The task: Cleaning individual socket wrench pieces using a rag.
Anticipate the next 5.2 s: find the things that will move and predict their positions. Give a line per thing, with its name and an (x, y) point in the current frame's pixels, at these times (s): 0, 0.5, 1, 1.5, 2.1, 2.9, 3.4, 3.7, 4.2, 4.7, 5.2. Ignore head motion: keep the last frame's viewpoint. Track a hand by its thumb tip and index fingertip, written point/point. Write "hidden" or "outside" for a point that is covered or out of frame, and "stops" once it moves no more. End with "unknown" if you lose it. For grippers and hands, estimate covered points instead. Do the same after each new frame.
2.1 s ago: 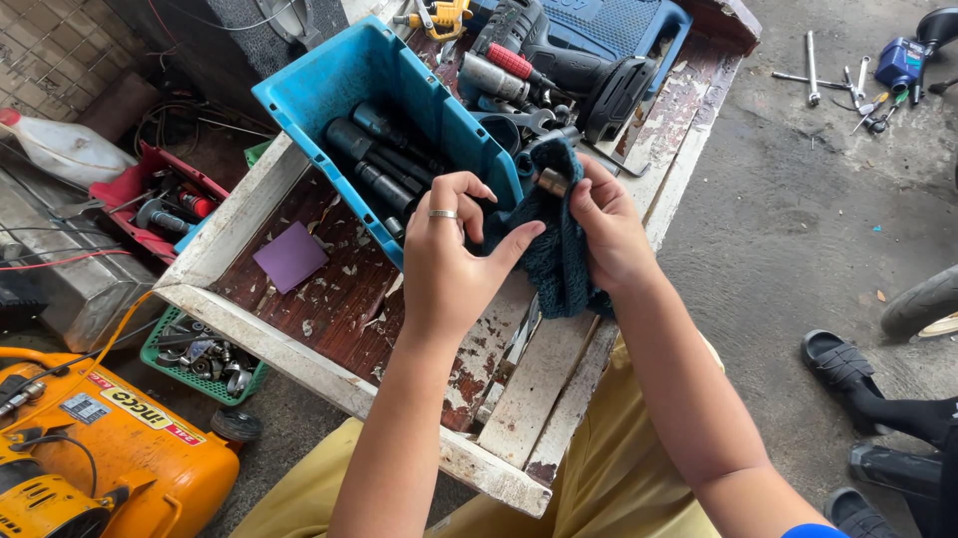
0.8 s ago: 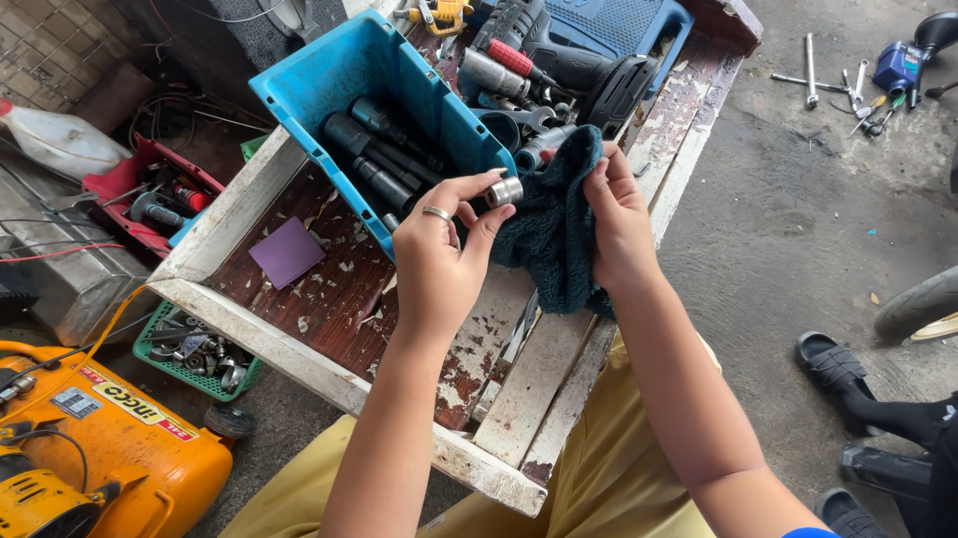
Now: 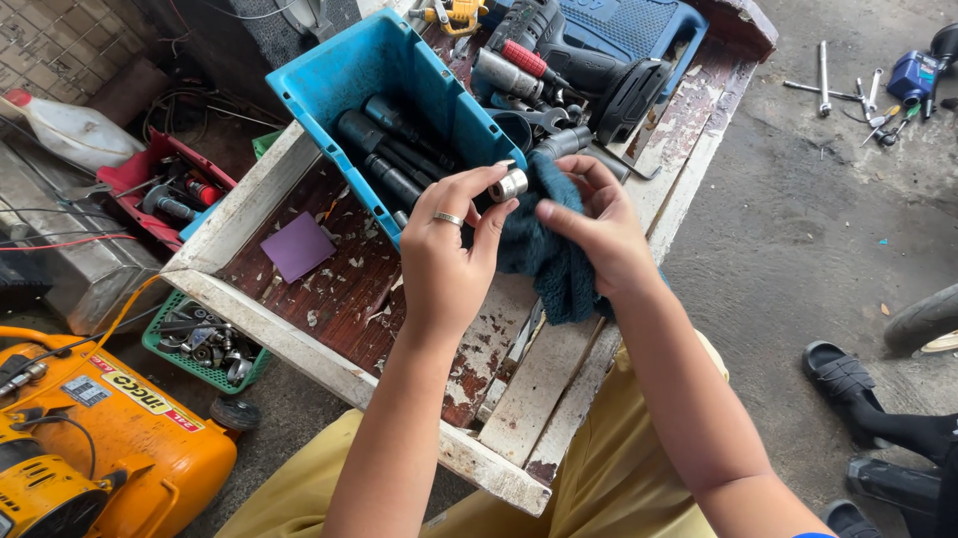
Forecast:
dark teal rag: (554, 251) (557, 260) (559, 270) (553, 273) (557, 274) (573, 259) (562, 279) (567, 276) (565, 277) (559, 271) (557, 274)
short chrome socket: (509, 185) (529, 198) (530, 202) (539, 204) (535, 211) (527, 206) (544, 220) (548, 205) (536, 218) hidden hidden
left hand: (520, 194)/(505, 168) (539, 209)/(525, 186) (537, 208)/(523, 185) (557, 214)/(538, 176) (553, 217)/(545, 187) (546, 217)/(526, 196) (557, 224)/(545, 206) (559, 223)/(547, 180) (533, 234)/(521, 206) (542, 230)/(519, 244) (535, 218)/(520, 253)
right hand: (535, 210)/(557, 165) (577, 186)/(564, 166) (557, 226)/(544, 199) (572, 203)/(547, 207) (570, 208)/(548, 195) (597, 181)/(576, 185) (564, 215)/(539, 209) (571, 204)/(547, 188) (533, 229)/(555, 213) (527, 238)/(528, 201) (521, 238)/(542, 206)

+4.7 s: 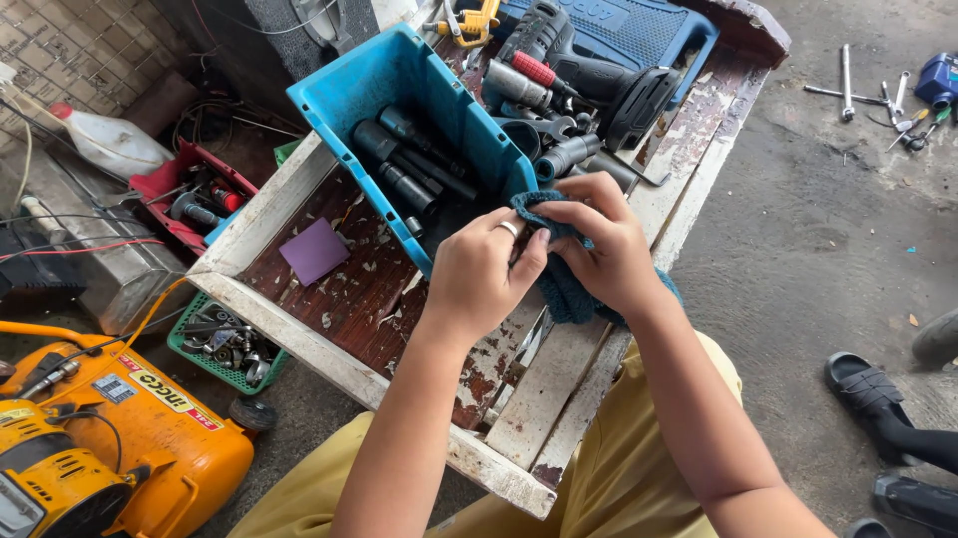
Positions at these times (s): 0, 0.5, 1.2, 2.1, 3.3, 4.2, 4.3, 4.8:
dark teal rag: (566, 272) (564, 275) (567, 266) (587, 259) (678, 316) (671, 260) (643, 266) (626, 271)
short chrome socket: hidden hidden (542, 202) hidden (607, 230) (601, 228) (601, 228) hidden
left hand: (549, 232)/(527, 246) (541, 221)/(527, 255) (540, 206)/(533, 176) (535, 208)/(528, 153) (523, 209)/(539, 198) (355, 193)/(341, 171) (353, 191)/(333, 163) (432, 176)/(445, 174)
right hand: (535, 240)/(536, 205) (529, 240)/(549, 209) (551, 212)/(547, 179) (622, 162)/(599, 180) (617, 244)/(636, 234) (737, 147)/(698, 167) (672, 164)/(634, 180) (628, 200)/(615, 178)

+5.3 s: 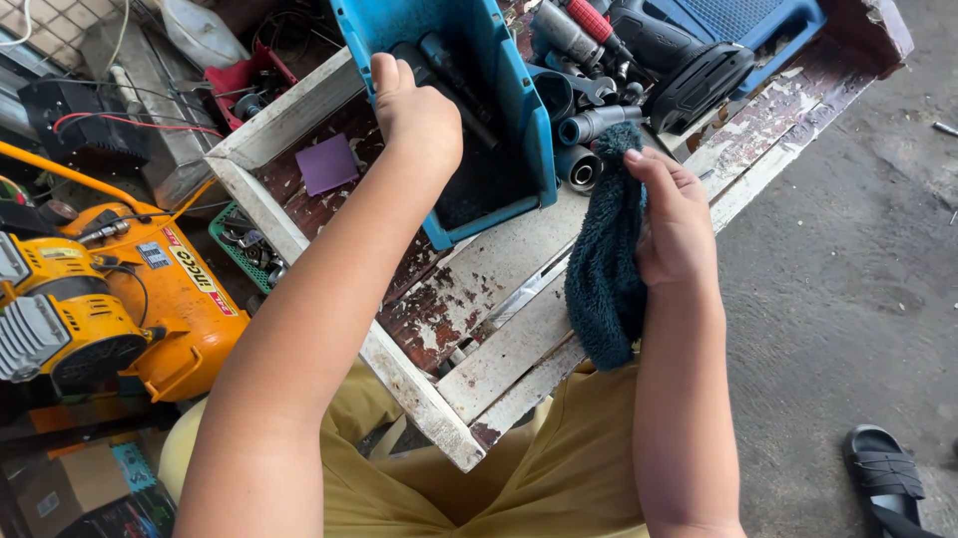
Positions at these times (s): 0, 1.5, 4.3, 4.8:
dark teal rag: (605, 257) (553, 276) (543, 262) (541, 260)
left hand: (426, 140)/(410, 136) (508, 164)/(531, 132) unknown
right hand: (636, 158)/(623, 156) (538, 182)/(531, 176) (557, 175)/(570, 170) (553, 177)/(568, 173)

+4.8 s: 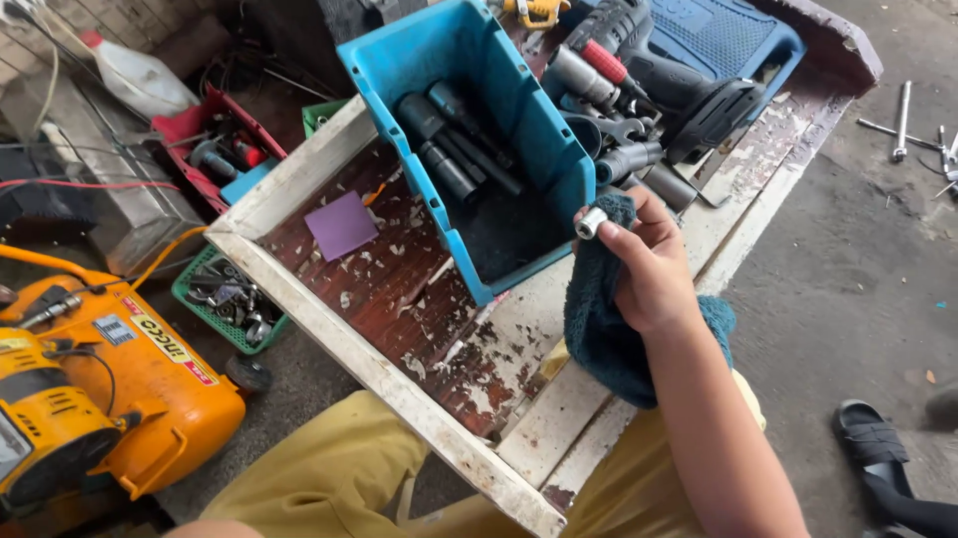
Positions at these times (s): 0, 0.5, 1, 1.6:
small chrome socket: (590, 223) (583, 222) (604, 220) (532, 186)
right hand: (608, 228)/(619, 221) (602, 227)/(611, 219) (613, 219)/(624, 219) (550, 258)/(552, 194)

